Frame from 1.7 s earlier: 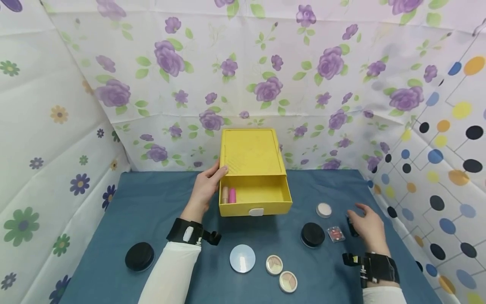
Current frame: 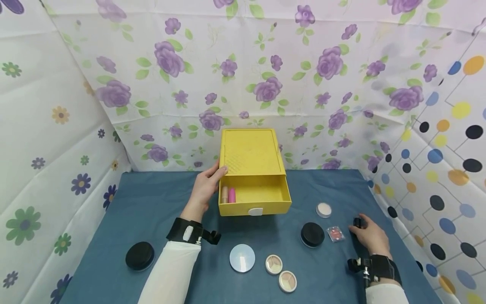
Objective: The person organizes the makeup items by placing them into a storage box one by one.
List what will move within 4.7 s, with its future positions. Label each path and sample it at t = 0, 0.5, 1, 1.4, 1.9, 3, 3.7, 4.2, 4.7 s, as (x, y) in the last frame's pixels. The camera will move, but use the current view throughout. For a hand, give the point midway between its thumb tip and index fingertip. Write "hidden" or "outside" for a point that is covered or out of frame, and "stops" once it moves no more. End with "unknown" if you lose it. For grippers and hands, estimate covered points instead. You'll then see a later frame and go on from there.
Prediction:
black lipstick with clear tip and white lettering: (357, 224) (358, 224) (362, 223) (365, 230) (363, 227) (296, 182) (260, 183) (249, 189) (246, 190)
right hand: (351, 219) (351, 219) (358, 217) (365, 217) (362, 216) (295, 171) (255, 174) (241, 185) (236, 188)

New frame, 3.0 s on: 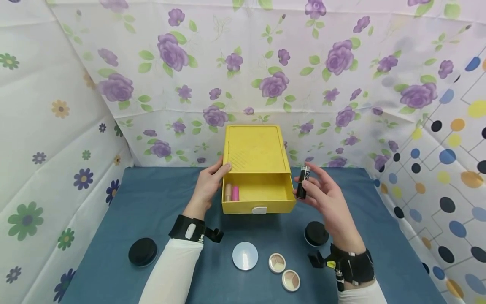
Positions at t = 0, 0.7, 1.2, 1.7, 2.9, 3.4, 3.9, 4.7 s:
black lipstick with clear tip and white lettering: (303, 182) (266, 182) (254, 187) (250, 188) (242, 192) stops
right hand: (301, 171) (260, 173) (246, 184) (240, 186) (233, 187) (245, 185) (282, 153) (281, 161)

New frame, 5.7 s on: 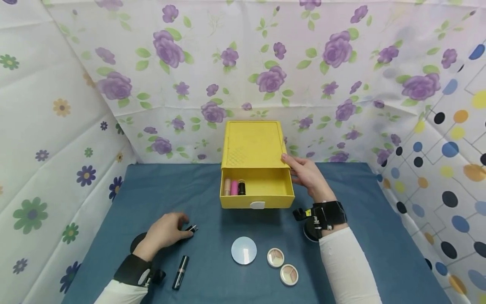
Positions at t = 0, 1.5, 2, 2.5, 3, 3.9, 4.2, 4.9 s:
black lipstick with clear tip: (191, 229) (186, 212) (194, 195) (206, 181) (232, 174) (255, 178) (256, 180) (253, 182)
left hand: (190, 225) (194, 201) (198, 182) (210, 171) (236, 164) (258, 179) (259, 182) (257, 188)

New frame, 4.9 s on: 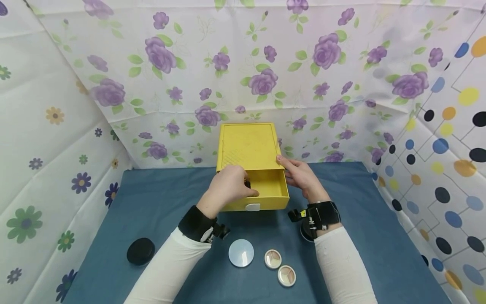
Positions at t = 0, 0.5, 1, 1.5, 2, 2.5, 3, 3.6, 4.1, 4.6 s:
left hand: (251, 190) (246, 193) (244, 192) (243, 182) (239, 177) (205, 178) (190, 235) (188, 265) (185, 267) (184, 265)

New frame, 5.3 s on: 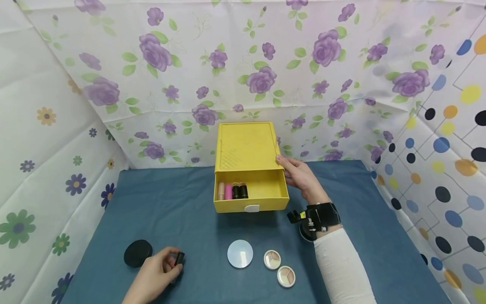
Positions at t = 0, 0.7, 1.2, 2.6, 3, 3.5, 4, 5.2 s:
slim black lipstick with metallic band: (178, 265) (188, 246) (197, 229) (249, 181) (253, 185) (252, 187) (251, 188) (257, 190)
left hand: (183, 256) (193, 232) (198, 213) (250, 173) (255, 180) (254, 185) stops

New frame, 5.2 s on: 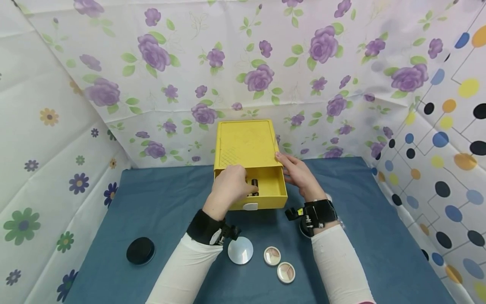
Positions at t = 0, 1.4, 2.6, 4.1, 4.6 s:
yellow storage box drawer with white handle: (250, 194) (250, 194) (250, 192) (249, 175) (249, 176)
left hand: (251, 183) (241, 178) (251, 203) (250, 178) (250, 178)

